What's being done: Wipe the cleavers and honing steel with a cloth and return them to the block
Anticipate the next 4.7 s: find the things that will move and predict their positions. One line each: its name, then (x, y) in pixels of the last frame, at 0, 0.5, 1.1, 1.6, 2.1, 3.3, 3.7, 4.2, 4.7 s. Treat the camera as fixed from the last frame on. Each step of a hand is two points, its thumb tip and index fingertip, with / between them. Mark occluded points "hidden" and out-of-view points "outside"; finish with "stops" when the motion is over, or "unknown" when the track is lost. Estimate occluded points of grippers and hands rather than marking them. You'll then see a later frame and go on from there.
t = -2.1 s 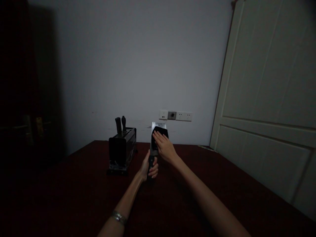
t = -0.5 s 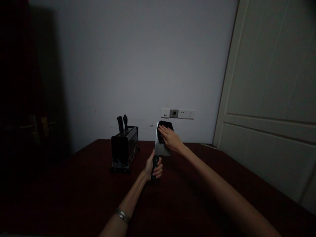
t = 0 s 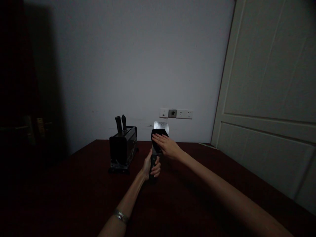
black and grey cloth: (159, 137) (159, 144) (159, 135) (166, 130) (163, 144) (161, 140) (159, 144) (164, 131) (162, 139)
right hand: (160, 149)/(151, 141) (160, 156)/(151, 147) (157, 144)/(151, 136) (164, 138)/(158, 130) (163, 155)/(155, 147) (163, 152)/(152, 144) (162, 156)/(151, 148) (166, 141)/(156, 133) (163, 150)/(153, 143)

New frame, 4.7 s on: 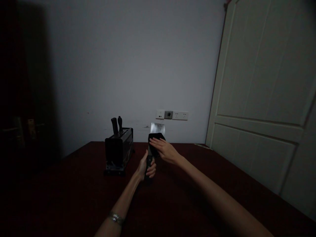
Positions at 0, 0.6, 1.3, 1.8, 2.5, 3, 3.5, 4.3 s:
black and grey cloth: (157, 140) (157, 142) (154, 139) (161, 130) (160, 126) (154, 148) (165, 130) (156, 148)
right hand: (158, 151)/(148, 144) (155, 154)/(149, 145) (149, 150)/(146, 141) (156, 136)/(153, 128) (155, 132)/(152, 124) (152, 161)/(147, 152) (161, 137)/(157, 129) (155, 160)/(149, 153)

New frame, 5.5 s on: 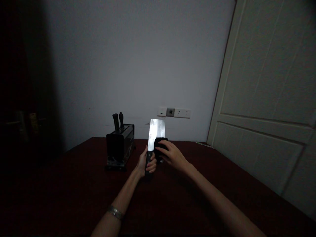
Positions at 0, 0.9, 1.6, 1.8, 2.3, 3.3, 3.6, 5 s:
black and grey cloth: (161, 145) (157, 138) (157, 143) (159, 144) (158, 143) (160, 143) (161, 145) (153, 144)
right hand: (162, 155)/(156, 148) (158, 146)/(153, 142) (154, 150)/(151, 148) (156, 151)/(153, 149) (154, 151)/(152, 150) (157, 151)/(154, 151) (157, 150)/(155, 145) (151, 150)/(150, 148)

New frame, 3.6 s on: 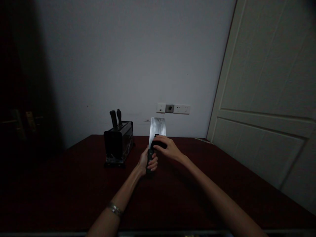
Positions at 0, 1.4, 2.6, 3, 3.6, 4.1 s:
black and grey cloth: (159, 142) (151, 140) (151, 140) (156, 141) (166, 136) (172, 140)
left hand: (149, 145)/(153, 157) (150, 146)/(152, 157) (152, 148)/(153, 158) (150, 144)/(153, 157) (147, 143)/(152, 155) (151, 146)/(156, 151)
right hand: (155, 146)/(153, 141) (149, 147)/(148, 144) (150, 147)/(147, 146) (155, 148)/(153, 146) (165, 137)/(164, 135) (174, 135)/(174, 134)

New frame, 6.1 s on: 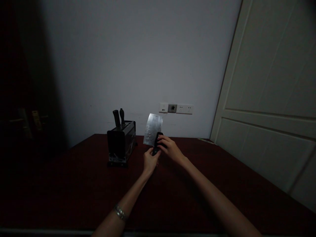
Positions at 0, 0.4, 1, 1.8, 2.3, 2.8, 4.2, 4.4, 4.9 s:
steel cleaver with black handle: (154, 135) (154, 135) (152, 135) (153, 134) (151, 134) (153, 135) (161, 139) (162, 140) (166, 135)
black and grey cloth: (159, 139) (159, 139) (157, 139) (158, 139) (172, 151) (170, 162) hidden (175, 168) (175, 168)
left hand: (161, 151)/(158, 153) (161, 151)/(158, 153) (160, 151)/(157, 153) (161, 151)/(158, 153) (160, 149)/(157, 152) (161, 149)/(159, 152) (162, 136)/(163, 144) (160, 135)/(163, 142) (172, 134)/(175, 146)
right hand: (159, 146)/(156, 145) (159, 146)/(156, 145) (156, 146)/(152, 145) (158, 147)/(153, 147) (173, 153)/(168, 152) (169, 162)/(167, 153) (161, 156)/(155, 147) (162, 152)/(157, 143) (167, 123)/(165, 121)

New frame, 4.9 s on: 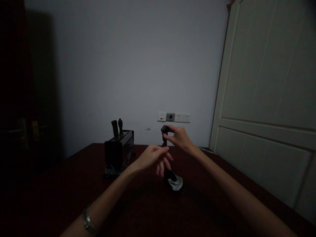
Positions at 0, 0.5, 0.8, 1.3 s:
steel cleaver with black handle: (163, 146) (156, 156) (151, 156) (143, 152)
left hand: (168, 146)/(171, 158) (159, 143)/(161, 141) (156, 141)/(158, 141) (146, 136)/(148, 137)
right hand: (165, 134)/(163, 132) (161, 129)/(160, 129) (154, 129)/(152, 127) (140, 125)/(141, 122)

